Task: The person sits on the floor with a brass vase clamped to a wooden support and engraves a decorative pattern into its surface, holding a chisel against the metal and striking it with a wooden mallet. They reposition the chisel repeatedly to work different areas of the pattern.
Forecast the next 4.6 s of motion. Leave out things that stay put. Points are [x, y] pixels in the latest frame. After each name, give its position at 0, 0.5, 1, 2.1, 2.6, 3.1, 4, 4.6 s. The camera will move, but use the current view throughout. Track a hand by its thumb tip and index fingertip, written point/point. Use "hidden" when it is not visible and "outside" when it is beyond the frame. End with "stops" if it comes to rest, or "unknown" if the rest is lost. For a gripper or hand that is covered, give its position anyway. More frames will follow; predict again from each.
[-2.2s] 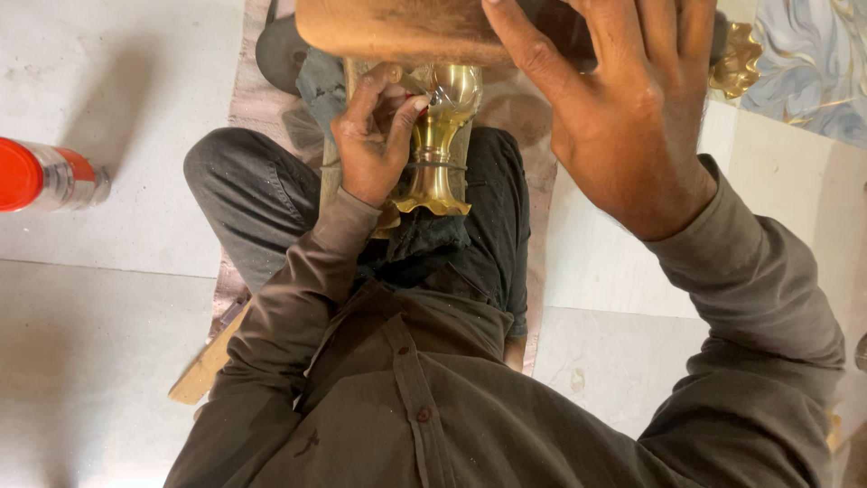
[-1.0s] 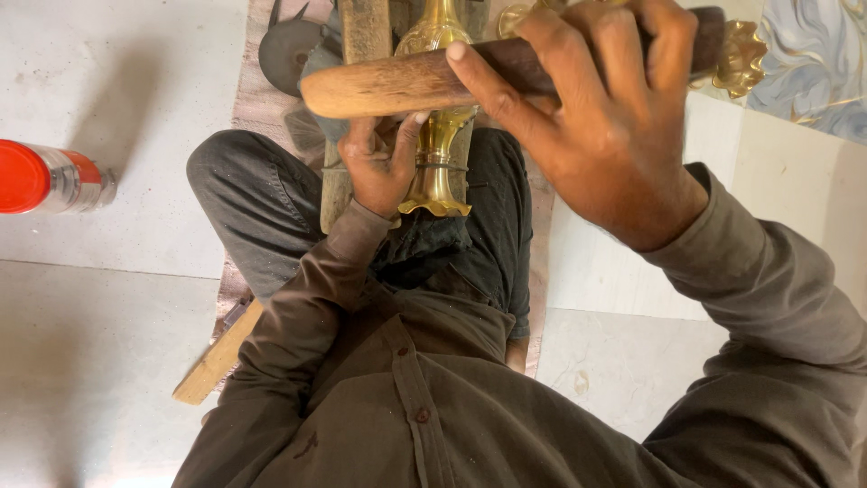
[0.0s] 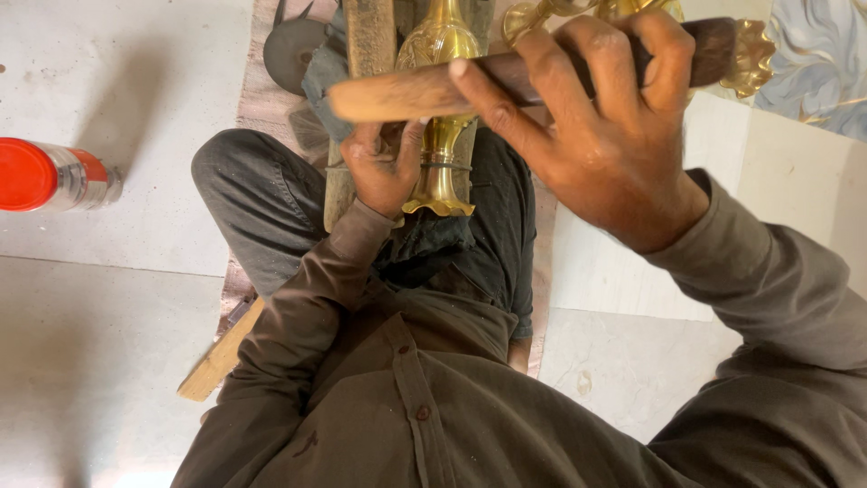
flat wooden mallet: [528, 76] [515, 85] [521, 137] [553, 177] [585, 180] [552, 174] [556, 75] [517, 71]
small chisel with red band: hidden hidden [479, 97] [489, 120] [485, 107] [478, 86] [414, 92] hidden
left hand: [416, 121]/[407, 106] [410, 116]/[399, 98] [467, 105]/[495, 91] [466, 118]/[508, 109] [456, 106]/[512, 91] [469, 92]/[489, 80] [425, 102]/[402, 68] [429, 102]/[422, 83]
right hand: [516, 100]/[468, 68] [542, 95]/[510, 63] [516, 184]/[544, 133] [544, 218]/[577, 187] [554, 213]/[603, 184] [529, 225]/[568, 178] [618, 105]/[568, 58] [583, 90]/[525, 51]

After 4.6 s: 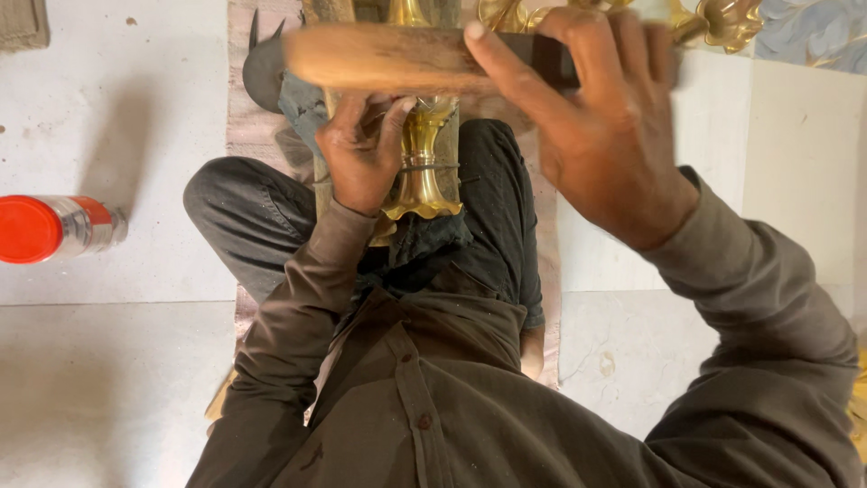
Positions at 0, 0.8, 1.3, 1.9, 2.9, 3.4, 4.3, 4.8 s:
flat wooden mallet: [481, 62] [481, 65] [487, 83] [498, 93] [539, 114] [506, 117] [540, 116] [541, 152]
small chisel with red band: hidden hidden hidden hidden hidden [410, 87] [428, 99] [448, 112]
left hand: [407, 103]/[397, 86] [410, 105]/[399, 84] [411, 118]/[403, 103] [407, 119]/[402, 112] [420, 127]/[415, 112] [410, 103]/[406, 54] [417, 113]/[431, 78] [427, 116]/[462, 95]
right hand: [552, 71]/[485, 41] [561, 81]/[500, 53] [562, 91]/[502, 72] [533, 103]/[489, 85] [568, 116]/[535, 107] [536, 167]/[529, 115] [567, 155]/[584, 106] [548, 186]/[563, 151]

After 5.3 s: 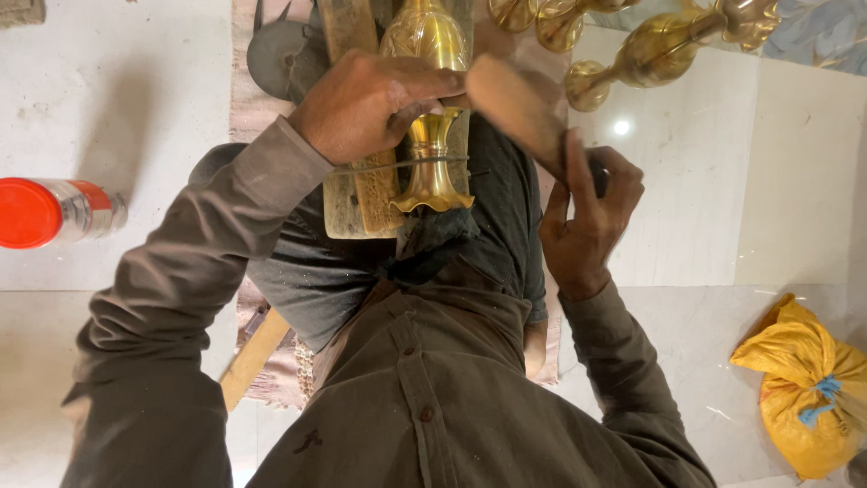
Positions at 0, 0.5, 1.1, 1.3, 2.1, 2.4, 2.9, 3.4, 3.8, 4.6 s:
flat wooden mallet: [539, 133] [523, 120] [542, 55] [514, 52] [494, 40] [515, 41] [473, 55] [518, 70] [544, 143] [506, 162]
small chisel with red band: [450, 100] [421, 78] [419, 85] [405, 89] [392, 103] [390, 112] [370, 108] [350, 103] [299, 115] [355, 115]
left hand: [427, 106]/[471, 80] [406, 90]/[419, 54] [417, 98]/[421, 68] [416, 98]/[412, 74] [408, 107]/[391, 91] [407, 106]/[389, 85] [406, 106]/[389, 86] [365, 102]/[347, 91] [317, 120]/[280, 99] [377, 117]/[342, 98]
right hand: [562, 182]/[568, 145] [555, 171]/[552, 120] [588, 93]/[579, 46] [588, 80]/[545, 41] [575, 35]/[486, 22] [520, 54]/[460, 37] [506, 86]/[458, 56] [549, 81]/[516, 49] [500, 178]/[506, 158] [456, 193]/[459, 180]

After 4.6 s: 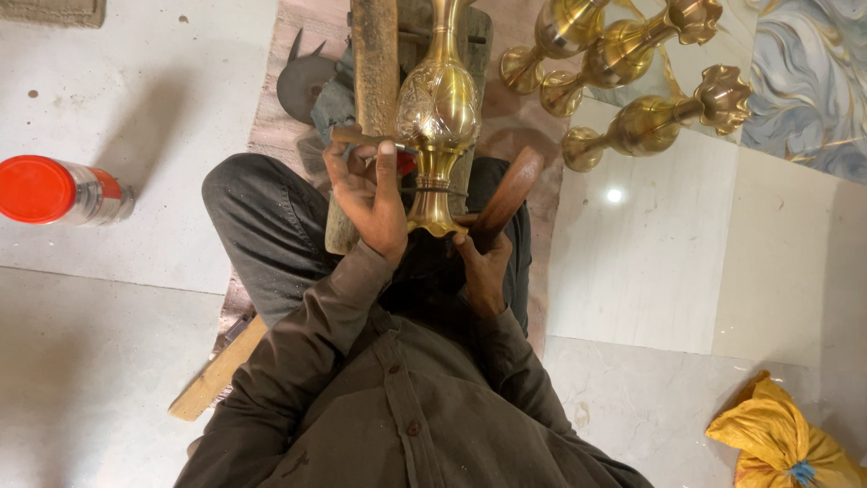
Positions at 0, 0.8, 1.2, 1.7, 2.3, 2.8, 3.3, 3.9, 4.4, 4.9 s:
flat wooden mallet: [501, 206] [501, 215] [500, 199] [479, 191] [541, 176] [545, 117] [549, 60] [542, 27] [519, 21] [532, 30]
small chisel with red band: [368, 144] [370, 144] [374, 138] [359, 134] [372, 109] [426, 89] [432, 88] [433, 85] [430, 82] [425, 83]
left hand: [388, 149]/[358, 127] [386, 147]/[361, 132] [388, 137]/[361, 121] [371, 120]/[341, 103] [386, 108]/[364, 83] [433, 106]/[429, 59] [438, 101]/[439, 52] [442, 103]/[439, 49] [438, 100]/[425, 45] [433, 98]/[419, 51]
right hand: [452, 228]/[456, 217] [447, 237]/[457, 225] [450, 225]/[458, 215] [423, 221]/[446, 207] [511, 194]/[514, 187] [569, 167]/[575, 111] [586, 106]/[580, 50] [585, 66]/[548, 5] [581, 70]/outside [574, 59]/[520, 17]

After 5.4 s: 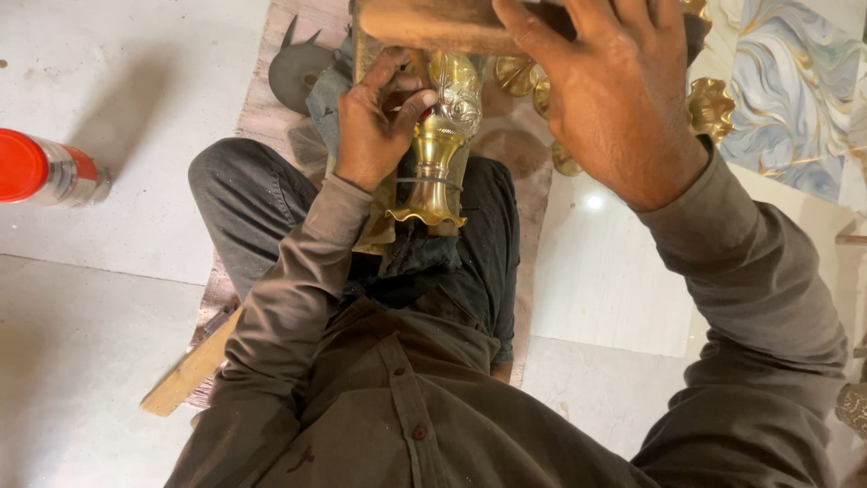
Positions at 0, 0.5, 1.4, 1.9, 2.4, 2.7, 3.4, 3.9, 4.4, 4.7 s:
flat wooden mallet: [528, 27] [506, 22] [482, 46] [465, 60] [518, 85] [507, 95] [476, 118] [504, 122] [524, 122] [538, 125]
small chisel with red band: [421, 81] [417, 76] [413, 98] [412, 112] hidden hidden hidden hidden [424, 95] [433, 94]
left hand: [433, 93]/[415, 40] [433, 87]/[408, 33] [426, 114]/[404, 76] [420, 121]/[405, 97] [422, 127]/[411, 107] [419, 133]/[410, 117] [418, 142]/[415, 125] [421, 143]/[418, 133] [431, 112]/[429, 68] [431, 116]/[434, 65]
right hand: [577, 52]/[516, 6] [577, 64]/[515, 10] [544, 66]/[486, 25] [526, 79]/[476, 44] [511, 100]/[470, 64] [498, 114]/[470, 76] [506, 136]/[482, 98] [527, 143]/[504, 116] [550, 165]/[544, 110] [561, 158]/[547, 114]

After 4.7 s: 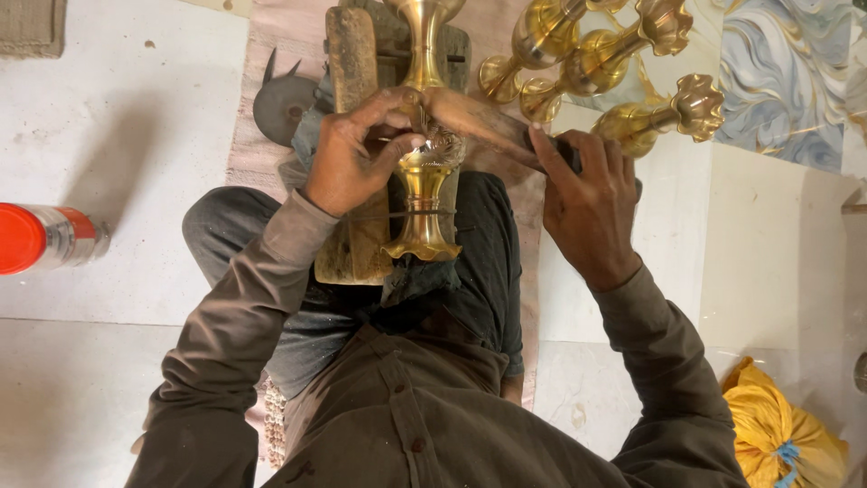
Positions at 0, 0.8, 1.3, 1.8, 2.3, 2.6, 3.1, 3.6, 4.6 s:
flat wooden mallet: [526, 141] [534, 102] [551, 143] [516, 207] [520, 219] [510, 208] [560, 231] [534, 172] [518, 81]
small chisel with red band: [417, 119] [437, 121] [459, 131] [460, 165] [466, 178] [466, 169] [468, 174] [458, 148] [422, 120]
left hand: [418, 141]/[415, 92] [429, 141]/[443, 97] [440, 141]/[471, 111] [440, 168]/[480, 163] [442, 173]/[478, 172] [432, 166]/[482, 163] [439, 172]/[479, 164] [447, 157]/[473, 142] [433, 133]/[431, 93]
right hand: [552, 171]/[534, 130] [565, 165]/[554, 109] [555, 205]/[577, 150] [518, 242]/[554, 219] [506, 252]/[537, 224] [507, 250]/[527, 209] [534, 245]/[570, 224] [550, 217]/[562, 183] [564, 106]/[520, 59]

